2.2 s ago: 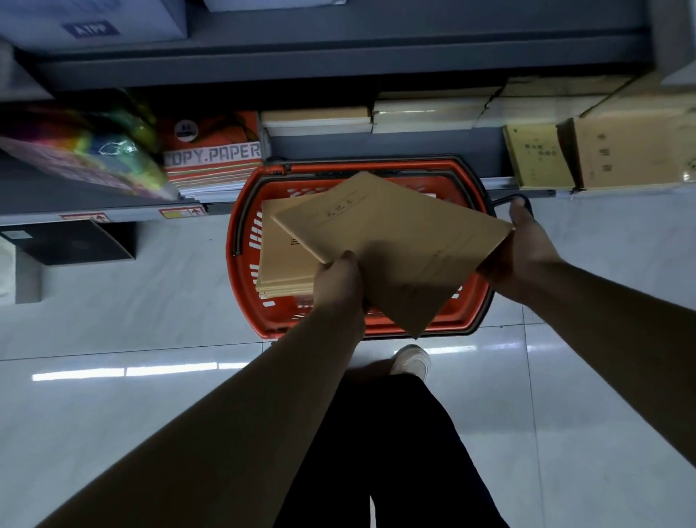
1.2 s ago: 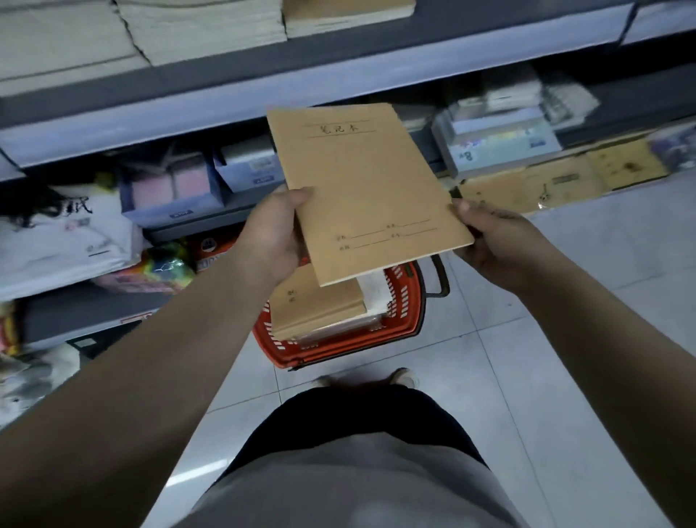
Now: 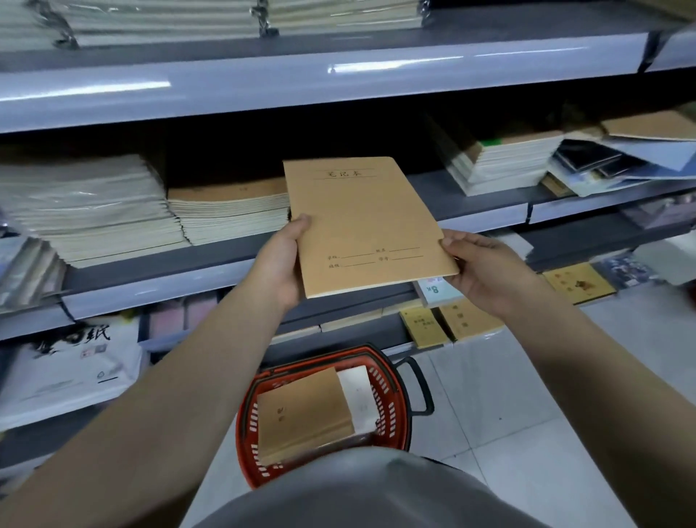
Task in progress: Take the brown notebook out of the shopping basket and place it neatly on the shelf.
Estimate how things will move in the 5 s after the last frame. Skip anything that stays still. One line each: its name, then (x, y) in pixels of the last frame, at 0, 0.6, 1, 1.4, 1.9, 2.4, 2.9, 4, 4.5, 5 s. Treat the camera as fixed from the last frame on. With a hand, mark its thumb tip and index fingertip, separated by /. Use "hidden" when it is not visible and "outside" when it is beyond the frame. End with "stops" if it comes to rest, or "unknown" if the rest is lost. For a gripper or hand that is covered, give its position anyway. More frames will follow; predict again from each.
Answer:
brown notebook titled 笔记本: (361, 221) (369, 226) (350, 213) (345, 201) (338, 194) (331, 189) (333, 196) (333, 196) (333, 196) hidden
left hand: (310, 219)/(328, 226) (339, 228)/(351, 232) (331, 247)/(336, 248) (329, 237)/(333, 237) (307, 227)/(319, 229) (294, 201)/(309, 217) (286, 202)/(301, 222) (249, 285)/(285, 287) (254, 338)/(281, 343) (267, 376)/(289, 380)
right hand: (443, 242)/(427, 237) (431, 232)/(424, 226) (405, 220)/(400, 219) (390, 226)/(388, 228) (376, 212)/(373, 212) (363, 192)/(357, 196) (357, 185)/(348, 198) (334, 287)/(323, 299) (325, 342)/(314, 358) (325, 366)/(319, 379)

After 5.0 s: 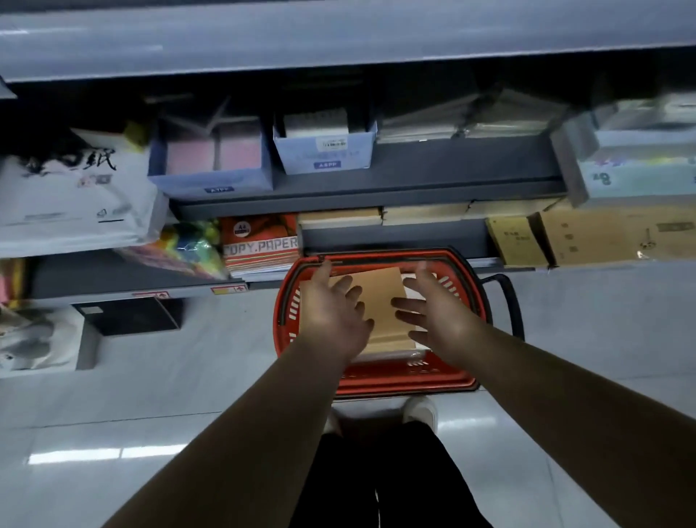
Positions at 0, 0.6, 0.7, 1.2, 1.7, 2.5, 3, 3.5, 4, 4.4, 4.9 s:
brown notebook titled 历史: (372, 305) (372, 305) (372, 305) (372, 305) (353, 305) (356, 297) (369, 303) (404, 256) (415, 212) (456, 148) (538, 18)
left hand: (328, 260)/(355, 273) (337, 307)/(348, 322) (335, 313)/(347, 326) (334, 312)/(342, 327) (336, 323)/(345, 331) (359, 301)/(356, 299) (357, 327)/(350, 317) (385, 274)/(390, 276) (361, 229)/(375, 233) (371, 159)/(388, 173) outside/(449, 17)
right hand: (417, 263)/(396, 280) (411, 302)/(406, 313) (408, 302)/(404, 315) (412, 303)/(413, 313) (415, 291)/(412, 308) (378, 321)/(380, 318) (423, 296)/(433, 297) (462, 303)/(457, 299) (527, 274)/(509, 251) (628, 243)/(613, 219) outside

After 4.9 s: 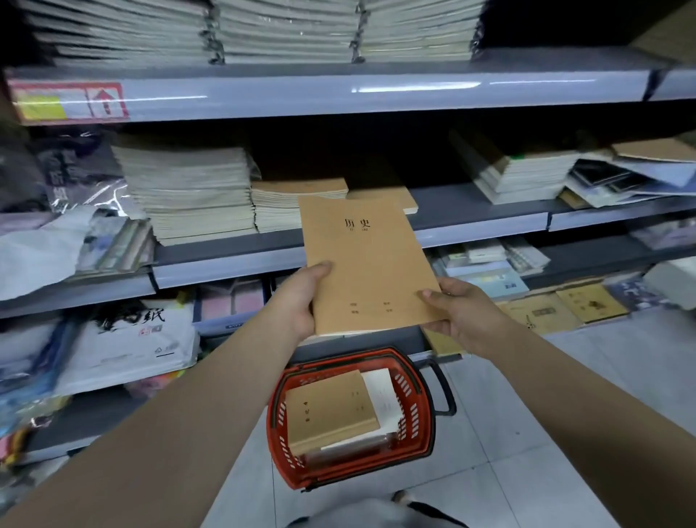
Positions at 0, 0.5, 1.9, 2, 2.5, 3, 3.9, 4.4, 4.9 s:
brown notebook titled 历史: (368, 261) (384, 243) (385, 206) (383, 203) (377, 193) stops
left hand: (334, 265)/(341, 269) (358, 248)/(358, 246) (372, 220)/(379, 227) (370, 220)/(376, 224) (360, 206)/(365, 217) (354, 205)/(359, 217) (340, 277)/(355, 291) (325, 358)/(337, 366) (327, 396)/(334, 408)
right hand: (420, 290)/(412, 282) (436, 272)/(428, 263) (426, 230)/(421, 238) (424, 224)/(419, 229) (407, 207)/(405, 207) (408, 199)/(399, 209) (400, 276)/(380, 294) (379, 342)/(369, 361) (369, 381)/(364, 397)

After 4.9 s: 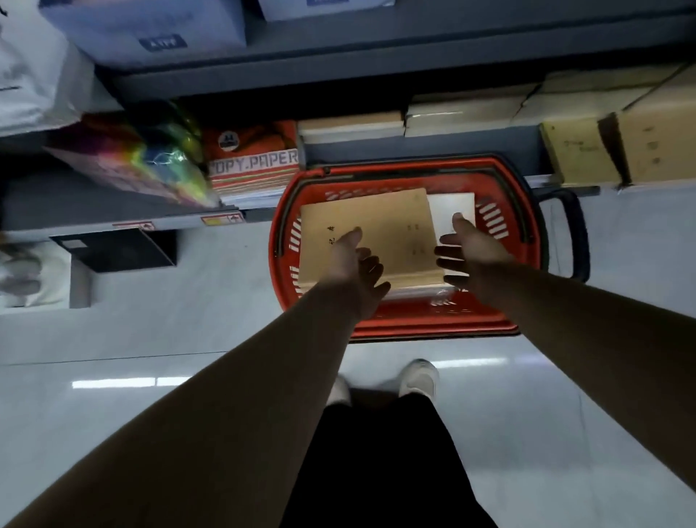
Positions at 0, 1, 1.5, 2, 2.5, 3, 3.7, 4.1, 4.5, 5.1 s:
brown notebook titled 周记本: (368, 235) (363, 240) (374, 252) (419, 222) (558, 42) hidden hidden hidden hidden hidden
left hand: (365, 233)/(377, 253) (358, 272)/(372, 277) (384, 282)/(383, 267) (399, 260)/(399, 235) (455, 158)/(494, 64) unknown
right hand: (452, 217)/(434, 242) (425, 254)/(428, 259) (410, 294)/(408, 294) (528, 234)/(521, 228) outside unknown

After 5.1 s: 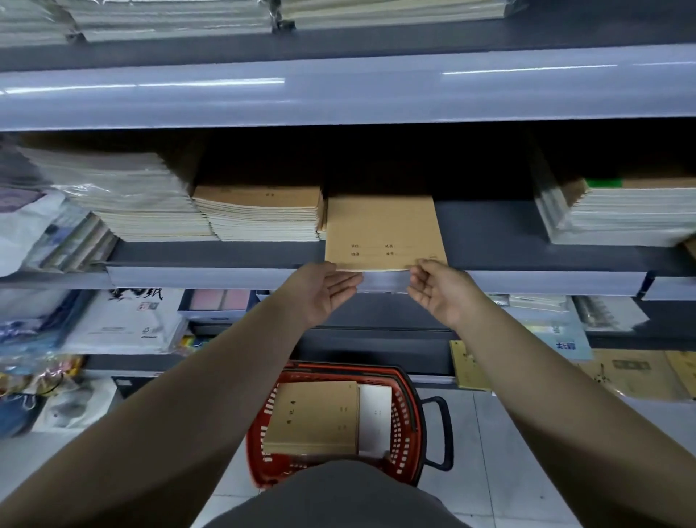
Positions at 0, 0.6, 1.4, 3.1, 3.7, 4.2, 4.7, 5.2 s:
brown notebook titled 周记本: (383, 223) (369, 201) (346, 218) stops
left hand: (336, 268)/(351, 267) (327, 232)/(339, 231) (303, 237)/(321, 240) (259, 397)/(282, 405) (296, 414)/(302, 429) (297, 418)/(298, 431) (306, 423)/(308, 420) (294, 435)/(300, 419)
right hand: (417, 263)/(414, 264) (404, 234)/(398, 242) (405, 227)/(396, 241) (364, 398)/(358, 406) (358, 410)/(359, 423) (362, 409)/(354, 422) (328, 432)/(328, 434) (360, 413)/(363, 417)

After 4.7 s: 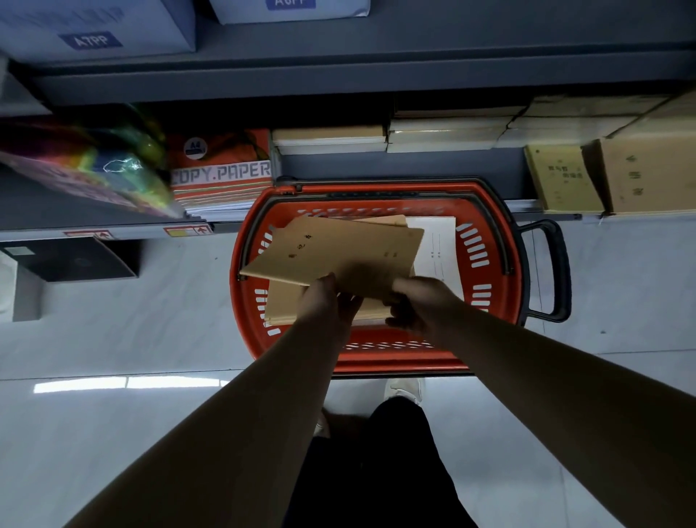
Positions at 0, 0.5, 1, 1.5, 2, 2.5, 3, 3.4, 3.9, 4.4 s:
second brown notebook titled 周记本: (339, 255) (359, 253) (409, 211) hidden hidden hidden hidden hidden hidden hidden
left hand: (341, 276)/(341, 271) (336, 296)/(339, 267) (290, 224)/(316, 201) unknown
right hand: (385, 286)/(384, 290) (466, 245)/(459, 254) (580, 254)/(574, 240) unknown

